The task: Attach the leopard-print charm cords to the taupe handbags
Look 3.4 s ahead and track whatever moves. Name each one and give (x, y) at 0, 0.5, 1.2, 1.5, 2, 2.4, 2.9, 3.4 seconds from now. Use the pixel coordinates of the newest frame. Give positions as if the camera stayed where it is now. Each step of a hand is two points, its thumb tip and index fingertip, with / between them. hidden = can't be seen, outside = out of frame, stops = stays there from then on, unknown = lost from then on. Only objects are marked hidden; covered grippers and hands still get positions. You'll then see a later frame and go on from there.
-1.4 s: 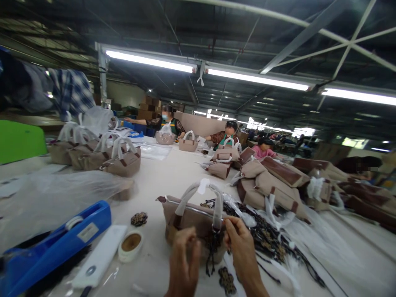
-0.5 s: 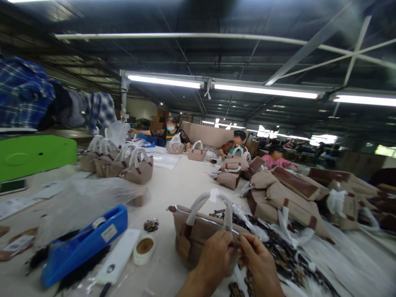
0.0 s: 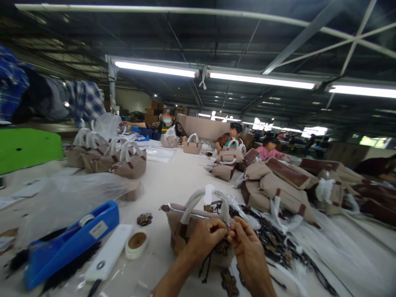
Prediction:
taupe handbag with white-wrapped handles: (192, 233) (200, 223) (199, 218) stops
leopard-print charm with black cord: (223, 246) (215, 238) (212, 242) stops
left hand: (225, 226)/(228, 231) (215, 218)/(212, 225) (212, 222)/(212, 227) (212, 221)/(210, 226) (212, 223)/(211, 227) (210, 220)/(208, 227) (212, 220)/(209, 227) (214, 220)/(211, 228)
right hand: (237, 221)/(237, 217) (226, 224)/(224, 225) (217, 228)/(220, 227) (216, 227)/(218, 225) stops

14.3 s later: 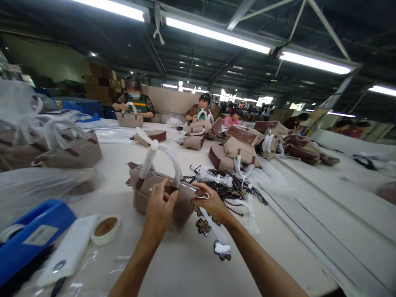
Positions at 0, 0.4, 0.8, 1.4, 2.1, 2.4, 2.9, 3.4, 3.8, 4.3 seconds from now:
leopard-print charm with black cord and metal ring: hidden hidden hidden hidden hidden hidden (226, 205) (225, 205) (212, 240) (191, 252)
left hand: (175, 192)/(171, 182) (178, 189)/(175, 191) (184, 192)/(179, 188) (180, 189)/(174, 182) (181, 214)/(180, 208) (190, 222)/(191, 217) (205, 234)/(207, 232) (205, 238)/(210, 240) (210, 238)/(212, 224) (186, 236)/(188, 238)
right hand: (193, 202)/(192, 186) (203, 219)/(200, 212) (202, 237)/(202, 227) (216, 207)/(217, 204) (226, 202)/(227, 202) (220, 203)/(222, 201) (220, 206)/(221, 201) (229, 202)/(227, 200) (218, 227)/(216, 221) (196, 232)/(195, 231)

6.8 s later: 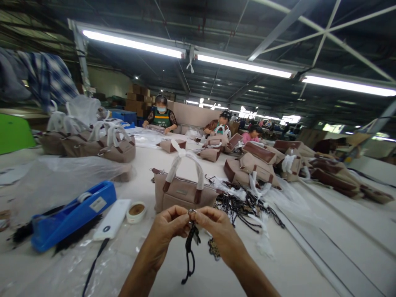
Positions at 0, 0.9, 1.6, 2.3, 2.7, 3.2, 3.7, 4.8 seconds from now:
leopard-print charm with black cord and metal ring: (192, 229) (194, 225) (193, 232) (194, 238) (200, 228) (201, 226) (200, 226) (208, 230)
left hand: (192, 214)/(189, 219) (201, 225)/(200, 215) (197, 224)/(199, 222) (199, 224)/(200, 223) (205, 229)/(199, 229) (201, 215)/(201, 220) (202, 209)/(200, 216) (204, 213)/(200, 223)
right hand: (195, 214)/(193, 220) (203, 210)/(198, 215) (206, 214)/(201, 218) (203, 217)/(202, 224) (209, 210)/(207, 219) (211, 209)/(207, 218) (207, 208)/(203, 218) (207, 215)/(205, 216)

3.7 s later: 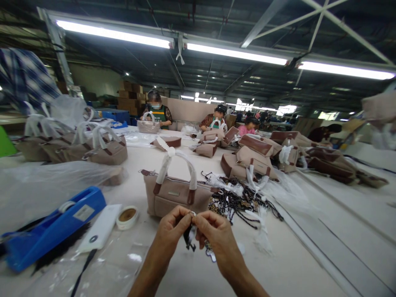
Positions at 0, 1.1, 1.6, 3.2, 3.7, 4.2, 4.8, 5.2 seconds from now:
taupe handbag with white-wrapped handles: (176, 196) (176, 196) (176, 196) (175, 197) hidden hidden (175, 210) (175, 210)
leopard-print charm with black cord and metal ring: (191, 233) (199, 237) (200, 240) (211, 218) hidden hidden (219, 215) (219, 215)
left hand: (192, 215)/(191, 222) (195, 218)/(192, 228) (193, 213)/(193, 217) (192, 191)/(192, 189) unknown
right hand: (197, 214)/(195, 224) (198, 221)/(196, 221) (199, 218)/(200, 224) (197, 200)/(199, 204) unknown

